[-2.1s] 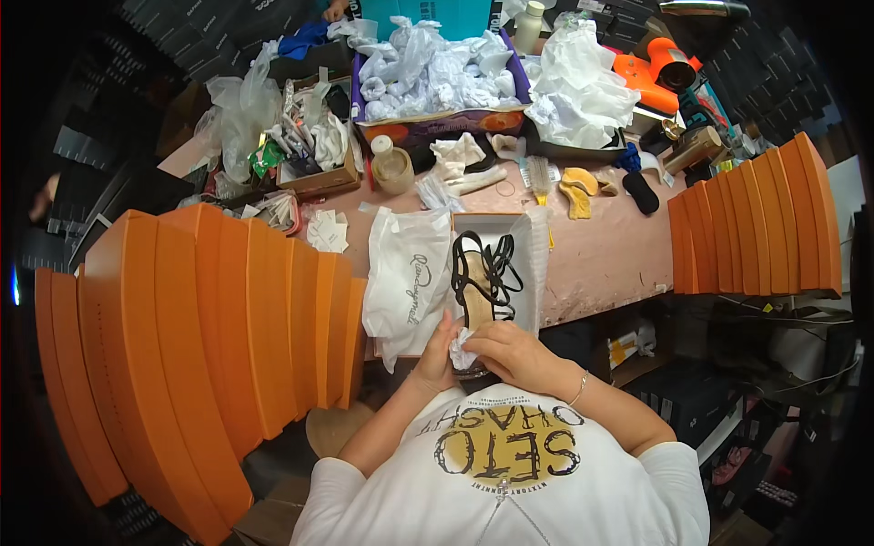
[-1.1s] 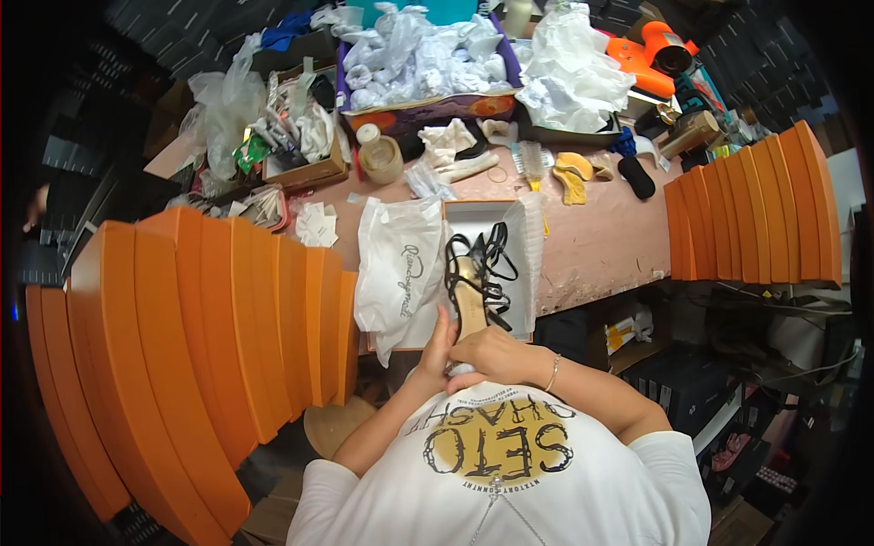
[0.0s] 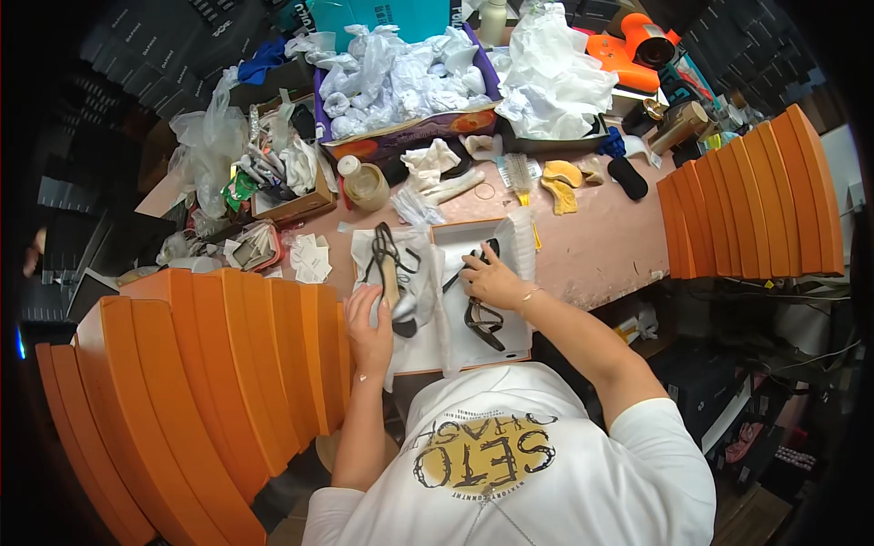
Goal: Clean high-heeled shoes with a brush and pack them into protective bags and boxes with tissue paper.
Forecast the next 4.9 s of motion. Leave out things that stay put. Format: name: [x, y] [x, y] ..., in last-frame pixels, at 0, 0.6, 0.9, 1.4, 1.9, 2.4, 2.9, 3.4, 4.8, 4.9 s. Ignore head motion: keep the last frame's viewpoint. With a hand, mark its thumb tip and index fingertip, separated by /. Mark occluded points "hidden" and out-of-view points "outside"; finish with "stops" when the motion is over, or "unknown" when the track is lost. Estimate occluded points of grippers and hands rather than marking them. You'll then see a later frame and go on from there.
black strappy high-heeled sandal: [481, 296] [471, 309] [468, 315] [479, 346] [480, 376] [477, 379] [456, 307] [458, 281] [499, 311] [498, 319]
yellow-handled brush: [522, 191] [522, 191] [522, 191] [536, 192] [523, 356] [499, 301] [567, 200] stops
black oval sponge: [627, 177] [627, 177] [627, 177] [627, 177] [627, 177] [627, 177] [627, 177] [627, 177] [505, 252] [506, 262]
left hand: [382, 301]/[375, 285] [470, 283]/[484, 269] [476, 301]/[491, 299] [469, 328]/[485, 320] [486, 347]/[492, 336] [480, 349]/[486, 334] [429, 267]/[450, 255] [467, 313]/[469, 292] [518, 340]/[516, 333] [516, 342]/[513, 335]
right hand: [480, 297]/[471, 292] [487, 308]/[472, 326] [554, 210]/[555, 215] [544, 204]/[548, 197] [532, 378]/[526, 347] [502, 312]/[497, 281] [467, 331]/[459, 311] [479, 366]/[468, 336] [507, 282]/[518, 276] [505, 288]/[516, 283]

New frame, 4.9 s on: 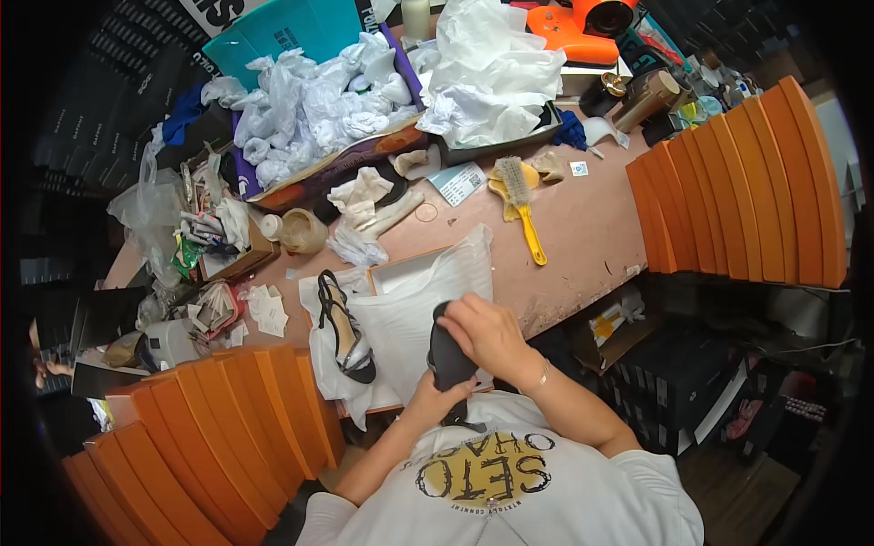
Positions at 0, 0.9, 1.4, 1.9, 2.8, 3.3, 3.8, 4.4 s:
black strappy high-heeled sandal: [344, 329] [344, 329] [344, 329] [344, 329] [344, 329] [350, 320] [362, 365] [371, 372]
black strappy high-heeled sandal: [451, 362] [419, 379] [409, 361] [381, 345] [412, 346] [428, 326] stops
black oval sponge: [444, 313] [435, 359] [426, 392] [419, 384] [423, 357] [437, 345] [442, 393] [389, 416]
left hand: [471, 383]/[469, 374] [406, 404]/[438, 383] [368, 346]/[421, 343] [327, 326]/[373, 315] [393, 360]/[432, 334] [341, 317]/[335, 312] [315, 340]/[338, 318] [335, 340]/[354, 324]
right hand: [446, 342]/[457, 336] [442, 375]/[433, 348] [434, 397]/[413, 387] [456, 389]/[434, 377] [451, 368]/[434, 347] [450, 344]/[440, 320] [443, 375]/[437, 346] [402, 423]/[387, 418]

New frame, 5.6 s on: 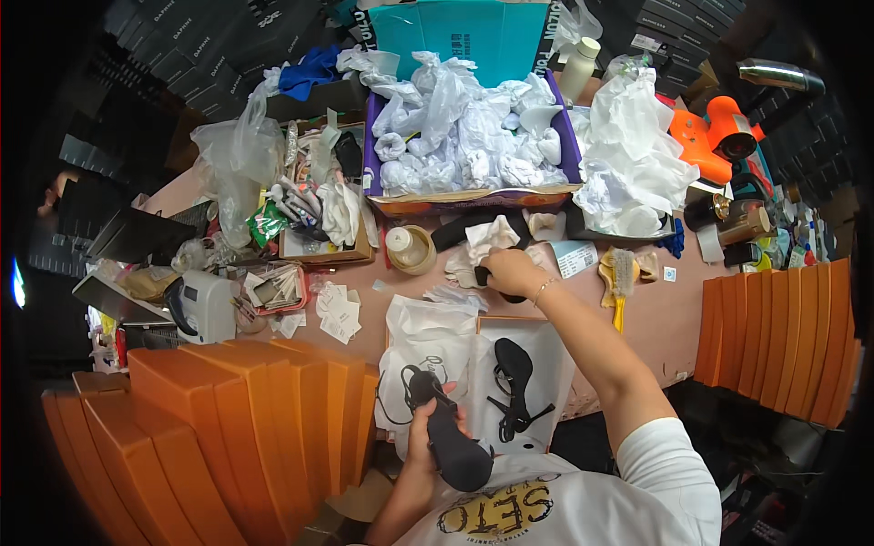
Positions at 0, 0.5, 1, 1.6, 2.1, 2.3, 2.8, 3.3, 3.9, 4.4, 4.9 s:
black strappy high-heeled sandal: [448, 434] [460, 422] [465, 434] [442, 397] [466, 423] [479, 428] [491, 443] [487, 446] [445, 393] [405, 352] [403, 361]
black oval sponge: [500, 284] [504, 268] [500, 322] [501, 404] [468, 406] [484, 434] [518, 445] [492, 414] [490, 441] [597, 296] [618, 320]
off-white cleaning rag: [489, 238] [480, 243] [437, 279] stops
small translucent tissue piece: [453, 298] [453, 298] hidden hidden hidden hidden hidden hidden hidden hidden [486, 287]
left hand: [430, 399]/[453, 386] [445, 387]/[467, 377] [438, 398]/[470, 388] [400, 369]/[440, 359] [431, 383]/[478, 382] [443, 407]/[500, 403] [464, 435]/[510, 418] [475, 442]/[513, 427] [403, 352]/[451, 347] [424, 362]/[402, 353] [468, 408]/[465, 395]
right hand: [491, 279]/[482, 265] [493, 261]/[490, 246] [491, 307]/[479, 287] [518, 412]/[505, 393] [485, 442]/[477, 432] [491, 454]/[484, 444] [530, 460]/[520, 449] [529, 436]/[520, 426] [507, 461]/[500, 452] [563, 355]/[573, 320] [496, 280]/[500, 272]

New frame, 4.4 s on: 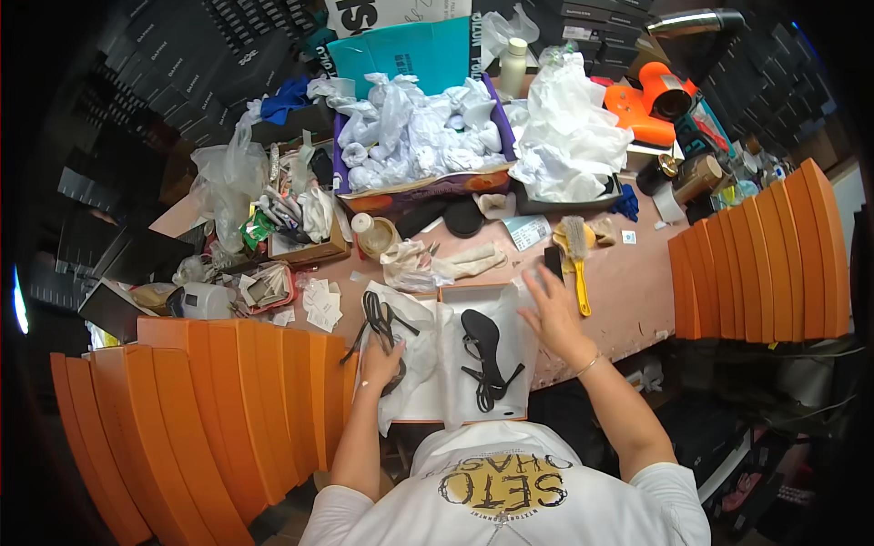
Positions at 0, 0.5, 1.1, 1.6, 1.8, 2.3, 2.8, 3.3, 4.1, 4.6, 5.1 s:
black oval sponge: [553, 262] [578, 282] stops
small translucent tissue piece: hidden [451, 265] [433, 304] [403, 306] [432, 337] [453, 364] [437, 333] hidden hidden hidden hidden
large white tissue sheet: hidden [330, 92] [330, 92] [330, 92] [337, 94] [342, 95] [424, 248] [459, 339] [449, 351] [478, 336] [478, 340]
left hand: [401, 340]/[381, 337] [442, 375]/[438, 363] [422, 314]/[428, 298] [392, 315]/[389, 304] [415, 341]/[411, 328] [431, 364]/[431, 354] [403, 285]/[431, 277] [421, 311]/[429, 316] [444, 368]/[437, 344] [450, 402]/[457, 392] [457, 358]/[464, 343]
right hand: [523, 314]/[526, 278] [455, 255]/[459, 250] [418, 290]/[428, 290] [396, 206]/[399, 196] [364, 120]/[358, 114] [361, 120]/[362, 116] [441, 253]/[428, 252] [514, 367]/[522, 364] [479, 352]/[480, 352] [531, 289]/[524, 288] [506, 310]/[496, 302]

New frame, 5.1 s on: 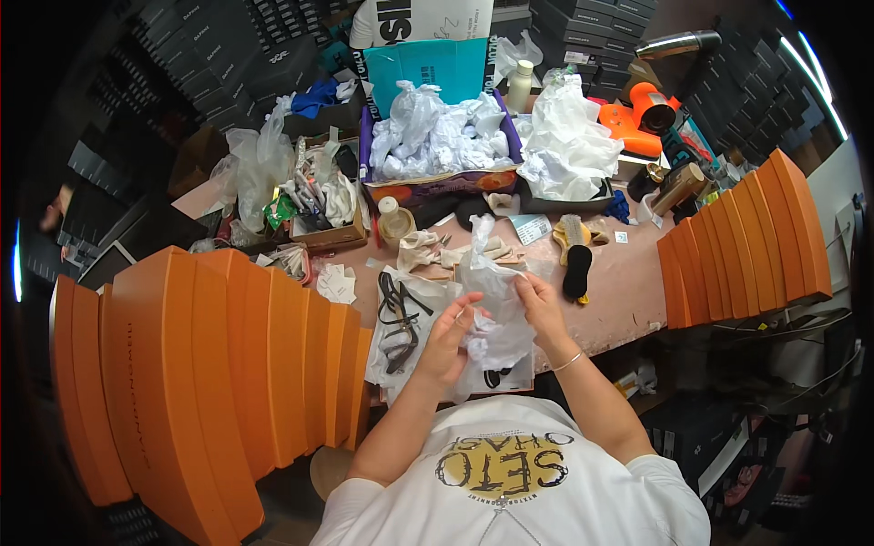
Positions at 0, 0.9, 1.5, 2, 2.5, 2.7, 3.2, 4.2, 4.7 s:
large white tissue sheet: [493, 303] [497, 291] [495, 313] [482, 291] [461, 302] [483, 311] [487, 362] [484, 347] [475, 332]
left hand: [475, 316]/[480, 305] [456, 339]/[460, 334] [476, 324]/[485, 317] [469, 314]/[455, 297] [436, 305]/[427, 286] [463, 322]/[458, 295] [455, 352]/[468, 337] [437, 306]/[473, 311] [472, 330]/[480, 326]
right hand: [517, 279]/[506, 275] [536, 283]/[526, 275] [529, 298]/[526, 288] [498, 337]/[521, 287] [550, 327]/[546, 303] [509, 322]/[505, 298] [585, 327]/[552, 282] [499, 330]/[491, 313] [509, 351]/[485, 336]

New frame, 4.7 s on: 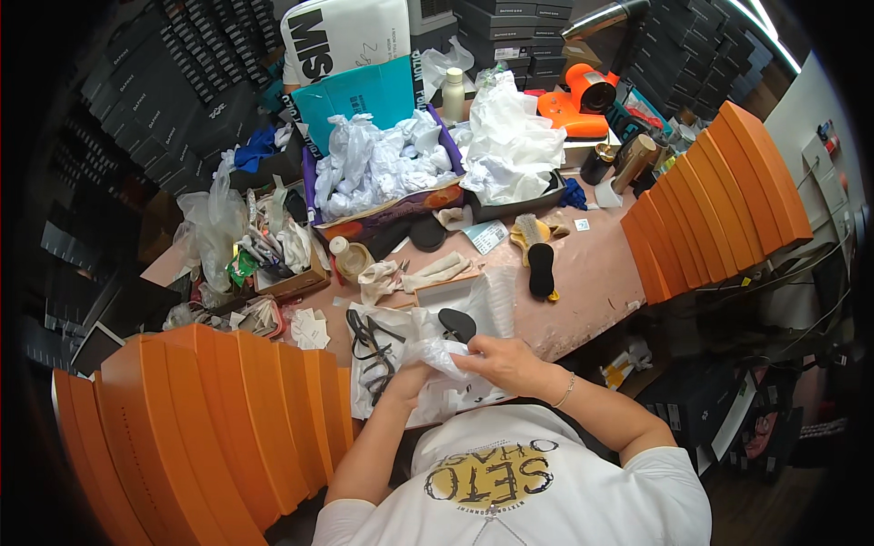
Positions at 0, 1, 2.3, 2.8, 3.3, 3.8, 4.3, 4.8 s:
black strappy high-heeled sandal: [460, 328] [460, 328] [460, 328] [460, 328] [471, 345] [449, 309] [459, 365] [449, 367]
large white tissue sheet: [440, 358] [440, 360] [461, 389] [447, 384] [515, 418] [545, 358] [465, 401] [458, 408]
left hand: [441, 353]/[450, 347] [437, 363]/[444, 351] [454, 406]/[463, 386] [448, 380]/[447, 373] [469, 358]/[470, 356] [424, 280]/[460, 297] [430, 350]/[477, 354] [437, 356]/[469, 362]
right hand: [479, 368]/[452, 359] [473, 374]/[454, 347] [471, 389]/[454, 361] [454, 398]/[444, 364] [524, 431]/[519, 405] [542, 378]/[544, 333] [471, 401]/[464, 387] [465, 401]/[465, 381]

